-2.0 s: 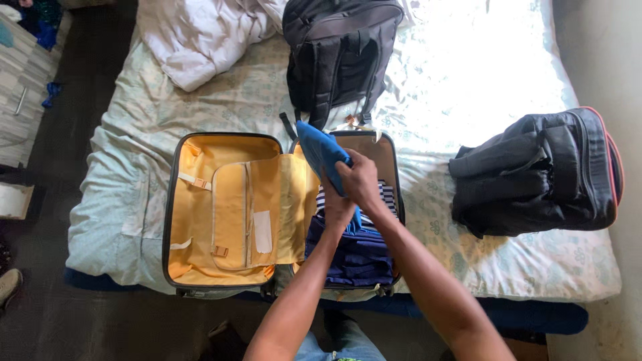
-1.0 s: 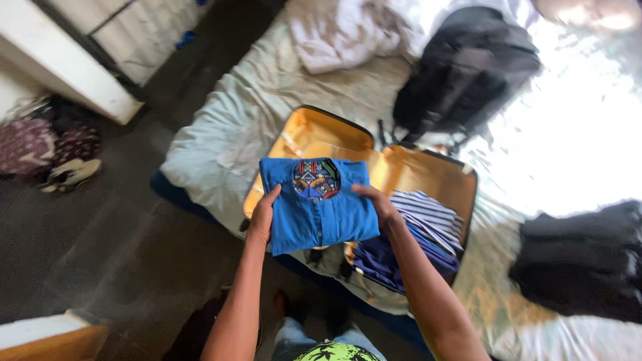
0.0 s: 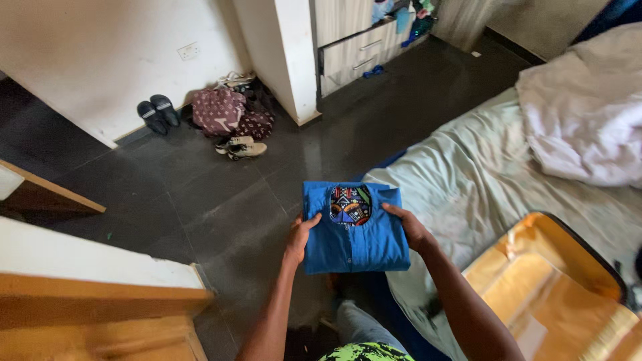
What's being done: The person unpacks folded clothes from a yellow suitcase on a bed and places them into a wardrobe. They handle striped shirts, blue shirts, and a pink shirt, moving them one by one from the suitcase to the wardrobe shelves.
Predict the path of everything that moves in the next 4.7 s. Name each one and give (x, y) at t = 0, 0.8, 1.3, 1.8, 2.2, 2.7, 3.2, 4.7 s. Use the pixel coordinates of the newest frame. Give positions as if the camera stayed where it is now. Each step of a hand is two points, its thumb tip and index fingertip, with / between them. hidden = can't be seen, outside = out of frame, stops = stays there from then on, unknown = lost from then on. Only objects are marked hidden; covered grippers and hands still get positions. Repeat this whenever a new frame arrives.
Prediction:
blue folded shirt with patterned patch: (354, 227) (316, 26) outside outside outside outside outside outside
left hand: (319, 215)/(320, 210) (308, 71)/(311, 75) (356, 22)/(362, 25) outside outside outside outside outside
right hand: (385, 205)/(371, 210) (354, 71)/(348, 81) (396, 28)/(393, 38) outside outside outside outside outside

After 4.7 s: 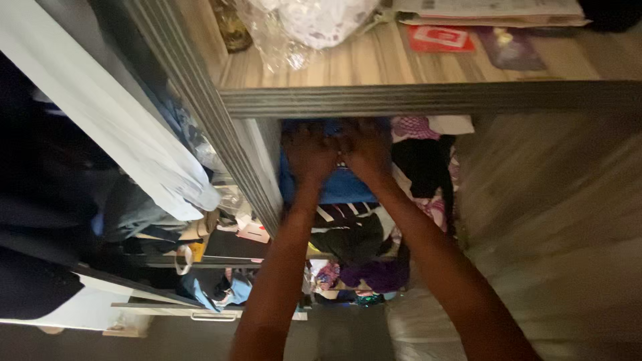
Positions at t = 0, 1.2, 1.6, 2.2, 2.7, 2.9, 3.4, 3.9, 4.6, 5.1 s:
blue folded shirt with patterned patch: (335, 163) (398, 212) (398, 212) hidden hidden hidden hidden hidden hidden hidden
left hand: (333, 140)/(319, 125) (339, 234)/(335, 206) (237, 268)/(238, 246) outside/(60, 360) outside outside outside outside outside unknown
right hand: (339, 137)/(341, 127) (355, 219)/(354, 196) (310, 247)/(298, 237) (111, 288)/(116, 292) outside outside outside outside outside unknown

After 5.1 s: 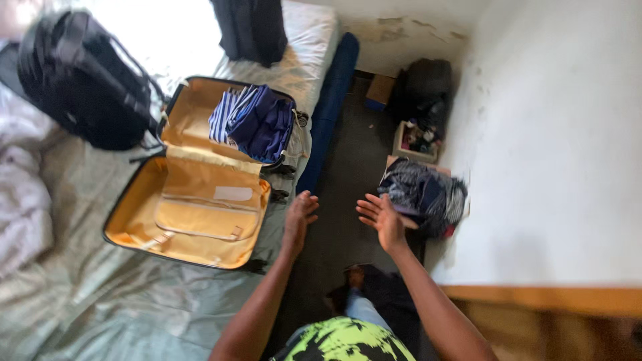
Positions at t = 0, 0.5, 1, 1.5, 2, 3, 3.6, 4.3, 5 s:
blue and white striped folded shirt: (225, 115) (225, 115) (225, 115) (225, 115) (223, 123) (214, 112) (227, 183) (244, 299) outside
left hand: (302, 196)/(310, 192) (266, 149)/(270, 148) (223, 132)/(227, 136) (228, 114)/(222, 121) (232, 117)/(231, 125) (210, 99)/(212, 100) (226, 167)/(211, 171) (263, 312)/(257, 320) outside
right hand: (386, 196)/(366, 195) (334, 106)/(319, 120) (273, 69)/(266, 86) (228, 96)/(217, 95) (225, 114)/(214, 114) (228, 65)/(215, 75) (196, 121)/(206, 148) (237, 274)/(225, 278) outside

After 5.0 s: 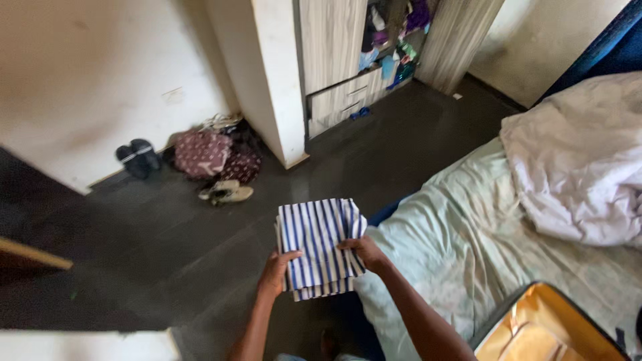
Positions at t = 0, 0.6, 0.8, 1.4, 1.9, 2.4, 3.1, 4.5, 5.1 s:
blue and white striped folded shirt: (321, 247) (315, 145) (326, 122) (380, 49) outside outside outside outside outside
left hand: (302, 255)/(294, 242) (296, 139)/(297, 145) (311, 114)/(316, 122) (364, 53)/(365, 60) (409, 13)/(409, 19) outside outside outside outside
right hand: (339, 245)/(341, 234) (330, 147)/(341, 147) (339, 125)/(348, 129) (393, 52)/(399, 65) (438, 5)/(460, 2) outside outside outside outside

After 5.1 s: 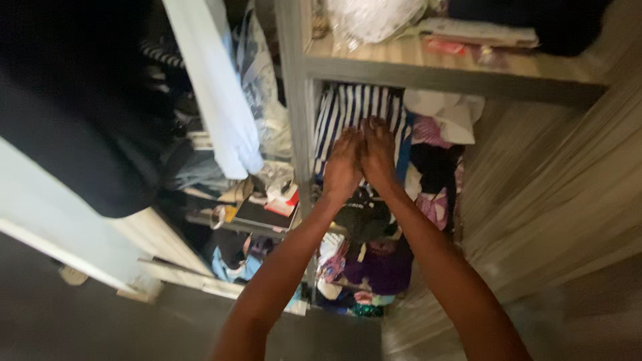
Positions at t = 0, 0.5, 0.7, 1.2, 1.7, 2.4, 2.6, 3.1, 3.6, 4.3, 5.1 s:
blue and white striped folded shirt: (359, 128) (410, 125) (410, 125) hidden hidden hidden hidden hidden hidden hidden hidden
left hand: (358, 156)/(358, 132) (309, 214)/(306, 200) (267, 231)/(265, 220) (104, 311)/(108, 304) outside outside outside outside unknown
right hand: (362, 141)/(366, 119) (346, 207)/(347, 188) (314, 215)/(312, 202) (161, 249)/(158, 251) outside outside outside outside unknown

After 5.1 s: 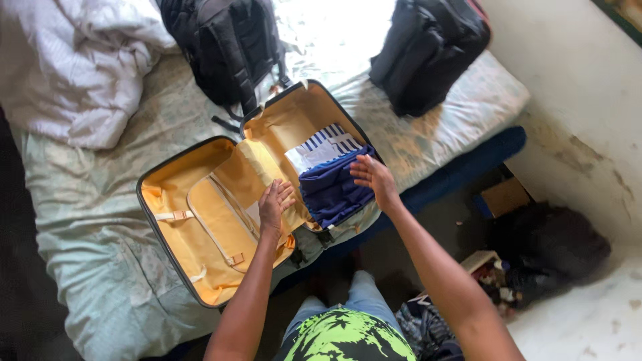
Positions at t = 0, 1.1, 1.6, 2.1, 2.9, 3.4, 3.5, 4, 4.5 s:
striped folded shirt with white collar panel: (321, 148) (319, 160) (292, 112) (281, 142) (175, 298) outside outside outside outside
left hand: (274, 182)/(281, 180) (281, 148)/(283, 151) (266, 142)/(263, 142) (216, 148)/(248, 132) outside/(135, 347) outside outside outside outside
right hand: (370, 156)/(358, 157) (315, 148)/(310, 145) (305, 96)/(291, 87) (291, 99)/(267, 98) (164, 285)/(152, 273) outside outside outside outside

